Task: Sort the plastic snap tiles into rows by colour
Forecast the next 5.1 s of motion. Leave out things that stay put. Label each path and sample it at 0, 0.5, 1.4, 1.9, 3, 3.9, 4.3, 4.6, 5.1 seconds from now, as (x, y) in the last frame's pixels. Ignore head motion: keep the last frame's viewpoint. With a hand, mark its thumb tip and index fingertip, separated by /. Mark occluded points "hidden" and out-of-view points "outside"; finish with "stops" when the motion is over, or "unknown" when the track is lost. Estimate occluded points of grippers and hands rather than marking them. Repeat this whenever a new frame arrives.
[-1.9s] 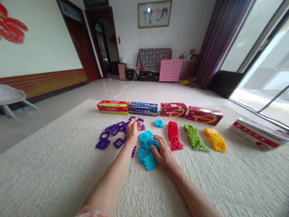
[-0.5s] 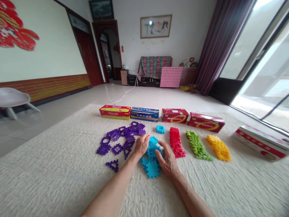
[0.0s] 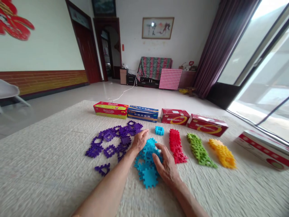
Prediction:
light blue lattice square tile: (152, 154) (152, 154) (150, 157) (149, 146) (158, 128) stops
light blue solid square tile: (150, 177) (150, 177) (150, 177) (150, 177) (150, 177) (150, 177) (149, 178) (149, 171) (152, 170)
right hand: (155, 153)/(155, 145) (155, 154)/(154, 146) (160, 152)/(156, 146) (146, 146)/(148, 142) (165, 133)/(158, 126) (154, 171)/(152, 159) (150, 177)/(149, 162) (149, 176)/(148, 162) (150, 174)/(148, 161)

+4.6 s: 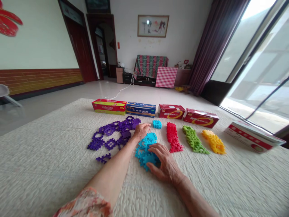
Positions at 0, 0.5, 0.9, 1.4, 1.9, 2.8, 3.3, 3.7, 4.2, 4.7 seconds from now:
light blue solid square tile: (149, 160) (152, 158) (151, 156) (152, 157) (153, 154) (154, 153) (156, 150) (157, 147) (156, 126) (156, 124)
right hand: (149, 163)/(148, 152) (150, 161)/(148, 150) (150, 160)/(149, 148) (148, 165)/(147, 147) (150, 159)/(150, 145) (151, 157)/(149, 147) (153, 154)/(152, 143) (155, 152)/(155, 141) (154, 131)/(154, 123) (155, 129)/(154, 120)

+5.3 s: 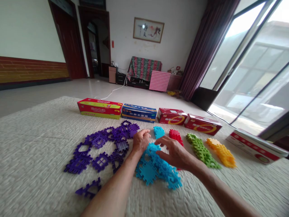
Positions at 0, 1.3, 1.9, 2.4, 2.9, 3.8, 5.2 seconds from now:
light blue square tile with round hole: hidden (163, 147) (164, 151) (162, 144) (165, 154) (161, 136) (160, 133)
light blue solid square tile: hidden (153, 155) (153, 155) (153, 155) (153, 155) (153, 155) (155, 147)
left hand: (146, 134)/(151, 131) (151, 138)/(155, 135) (151, 138)/(155, 135) (151, 138)/(155, 135) (151, 138)/(155, 136) (151, 137)/(155, 135) (148, 134)/(151, 131)
right hand: (159, 150)/(155, 145) (167, 151)/(165, 149) (168, 155)/(159, 146) (161, 149)/(159, 138) (172, 158)/(160, 149) (161, 140)/(159, 130) (160, 142)/(159, 143)

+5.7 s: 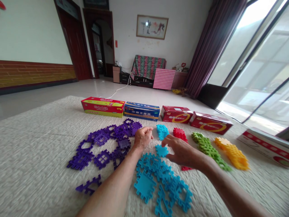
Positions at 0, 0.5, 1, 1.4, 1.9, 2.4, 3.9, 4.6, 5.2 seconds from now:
light blue solid square tile: (162, 151) (165, 139) (164, 136) (163, 135) (163, 135) (163, 135) (163, 135) (163, 135) hidden
light blue square tile with large opening: (182, 195) (182, 195) (182, 195) (182, 195) hidden hidden (174, 185) (176, 171) (165, 138)
left hand: (151, 132)/(154, 130) (150, 132)/(154, 130) (150, 132)/(154, 130) (150, 133)/(154, 130) (152, 151)/(156, 148) (151, 148)/(156, 147) (150, 148)/(153, 145) stops
right hand: (169, 156)/(163, 149) (167, 145)/(162, 137) (166, 140)/(164, 134) (167, 146)/(162, 144) (167, 206)/(165, 183) (158, 198)/(155, 174) (170, 182)/(166, 166) (176, 182)/(170, 160) (167, 144)/(163, 129)

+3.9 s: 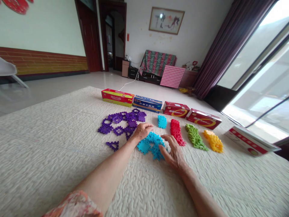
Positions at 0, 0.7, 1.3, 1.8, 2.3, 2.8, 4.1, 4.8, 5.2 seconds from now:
light blue square tile with large opening: (164, 148) (167, 142) (163, 124) (162, 124) (162, 124) (162, 124) hidden hidden hidden
light blue openwork square tile: hidden (158, 149) (158, 149) (158, 149) (160, 142) (166, 133) (163, 127) stops
right hand: (161, 145)/(161, 138) (166, 147)/(164, 135) (164, 128)/(163, 118) (163, 140)/(159, 135) (163, 140)/(159, 138) (164, 133)/(164, 132) (164, 130)/(162, 122) (153, 142)/(152, 135) (159, 134)/(157, 132)

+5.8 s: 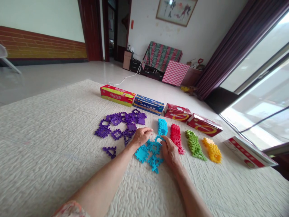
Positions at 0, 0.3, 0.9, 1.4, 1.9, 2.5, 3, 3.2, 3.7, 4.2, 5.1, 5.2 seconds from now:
light blue square tile with arched opening: (159, 140) (162, 140) (164, 132) (163, 132) (163, 132) (163, 132) (163, 132) (163, 132) (163, 132) hidden hidden hidden
light blue window square tile: hidden (154, 148) (154, 148) (153, 146) (153, 145) (155, 140) (156, 143) (155, 144) (156, 141) (163, 135) stops
right hand: (163, 141)/(160, 136) (164, 139)/(163, 134) (166, 132)/(165, 129) (152, 141)/(151, 139) (152, 140)/(152, 143) (161, 144)/(160, 143) (157, 148)/(154, 141) (157, 148)/(154, 141) (158, 147)/(157, 140) (163, 139)/(162, 133) (155, 151)/(154, 144) (162, 148)/(160, 141)

